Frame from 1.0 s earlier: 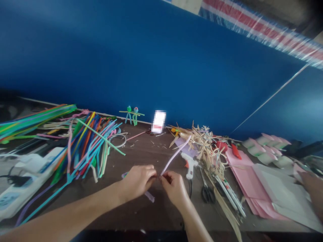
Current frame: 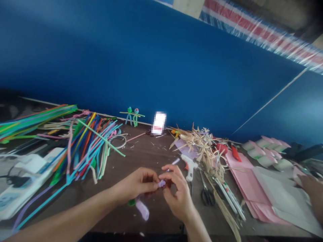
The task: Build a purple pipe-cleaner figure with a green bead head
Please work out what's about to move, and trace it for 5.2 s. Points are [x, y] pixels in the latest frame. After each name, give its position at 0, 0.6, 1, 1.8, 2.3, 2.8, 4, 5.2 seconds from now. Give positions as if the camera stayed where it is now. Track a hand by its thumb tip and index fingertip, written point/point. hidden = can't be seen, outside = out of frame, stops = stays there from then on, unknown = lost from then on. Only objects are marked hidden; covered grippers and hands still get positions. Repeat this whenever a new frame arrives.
purple pipe-cleaner figure with green bead head: [159, 184] [158, 177] [158, 180] [155, 179] [157, 177] [159, 177] [158, 172] [159, 181]
left hand: [162, 186]/[159, 189] [156, 175]/[157, 179] [155, 178]/[152, 183] [156, 177]/[156, 180] [156, 173]/[155, 177] [156, 177]/[155, 182] [154, 169]/[157, 174] [156, 179]/[157, 184]
right hand: [167, 186]/[160, 181] [162, 186]/[160, 185] [160, 187]/[162, 189] [166, 182]/[161, 172] [161, 178]/[159, 175] [160, 172]/[163, 180] [161, 180]/[160, 180] [161, 173]/[163, 184]

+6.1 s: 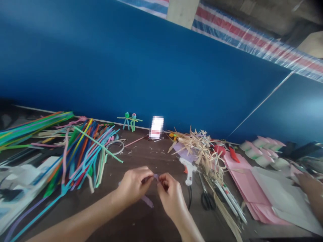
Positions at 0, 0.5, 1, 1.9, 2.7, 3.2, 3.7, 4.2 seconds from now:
purple pipe-cleaner figure with green bead head: [155, 177] [155, 181] [157, 185] [157, 160] [146, 162] [145, 163] [146, 164] [153, 161]
left hand: [152, 177]/[153, 182] [152, 181]/[152, 185] [152, 188]/[149, 192] [151, 168]/[150, 171] [146, 161]/[149, 159] [150, 166]/[149, 165] [150, 167]/[150, 163] [135, 157]/[135, 148]
right hand: [159, 184]/[158, 185] [157, 189]/[157, 189] [157, 186]/[161, 192] [165, 170]/[164, 177] [150, 171]/[150, 174] [152, 171]/[151, 175] [153, 171]/[152, 174] [159, 168]/[158, 171]

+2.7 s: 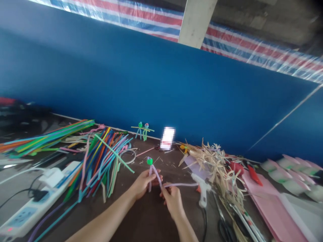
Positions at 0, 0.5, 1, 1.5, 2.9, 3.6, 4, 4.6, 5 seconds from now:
purple pipe-cleaner figure with green bead head: [157, 175] [156, 175] [156, 177] [164, 174] [170, 192] [171, 192] [170, 187] [170, 189] [171, 191]
left hand: [157, 174]/[159, 171] [161, 179]/[160, 178] [161, 180]/[160, 176] [148, 169]/[148, 159] [171, 190]/[168, 199] [172, 190]/[169, 197] [171, 187]/[170, 194] [168, 187]/[170, 190] [168, 188]/[169, 194]
right hand: [161, 185]/[160, 188] [162, 185]/[161, 190] [163, 185]/[162, 189] [170, 183]/[169, 186] [183, 190]/[179, 179] [178, 190]/[171, 184] [177, 190]/[171, 189] [171, 194]/[168, 197] [171, 198]/[170, 199]

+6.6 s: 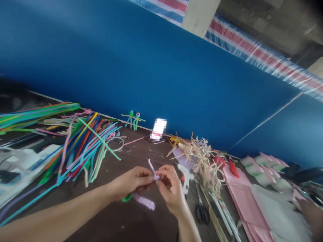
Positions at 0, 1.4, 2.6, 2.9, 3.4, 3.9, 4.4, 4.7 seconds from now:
purple pipe-cleaner figure with green bead head: [155, 178] [153, 178] [153, 181] [152, 183] [153, 182] [153, 190] [154, 180] [154, 178]
left hand: [156, 177]/[151, 187] [150, 176]/[151, 178] [146, 186]/[145, 188] [148, 181]/[148, 185] [149, 181]/[153, 184] [151, 192]/[152, 196] [149, 179]/[151, 183] [147, 178]/[149, 182]
right hand: [159, 183]/[155, 176] [155, 182]/[153, 182] [154, 177]/[157, 190] [155, 177]/[158, 184] [159, 177]/[155, 177] [156, 198]/[153, 183] [155, 181]/[154, 189] [156, 184]/[152, 186]

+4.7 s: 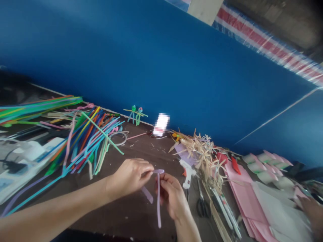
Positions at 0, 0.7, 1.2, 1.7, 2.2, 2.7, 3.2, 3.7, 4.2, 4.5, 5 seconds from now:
purple pipe-cleaner figure with green bead head: [157, 173] [156, 180] [157, 184] [158, 175] [156, 170] [155, 173] [154, 171] [153, 178] [154, 177] [149, 172] [153, 165]
left hand: [150, 172]/[152, 176] [151, 178]/[151, 184] [152, 183]/[154, 186] [156, 174]/[159, 178] [150, 169]/[153, 171] [149, 172]/[150, 175] [152, 170]/[152, 174] [151, 177]/[151, 180] [149, 179]/[149, 182] [148, 165]/[147, 146] [135, 162]/[153, 164]
right hand: [158, 179]/[155, 180] [155, 187]/[156, 179] [157, 173]/[158, 179] [160, 181]/[158, 178] [156, 182]/[154, 179] [161, 178]/[158, 181] [157, 186]/[156, 178] [156, 181]/[153, 176] [156, 175]/[157, 184] [161, 174]/[161, 180] [166, 171]/[164, 174]

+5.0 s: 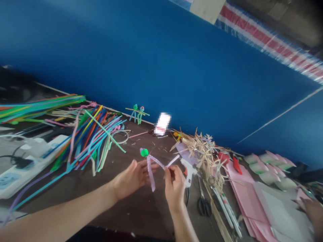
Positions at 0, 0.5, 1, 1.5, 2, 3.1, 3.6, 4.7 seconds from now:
purple pipe-cleaner figure with green bead head: [154, 163] [147, 164] [147, 167] [145, 169] [146, 164] [145, 167] stops
left hand: [137, 160]/[155, 162] [154, 166]/[153, 165] [151, 170]/[150, 171] stops
right hand: [167, 170]/[165, 172] [155, 172]/[154, 174] [152, 172]/[151, 179] [152, 171]/[151, 180] [152, 174]/[153, 179] [154, 177]/[153, 173] [154, 172]/[154, 180] [153, 176]/[154, 181]

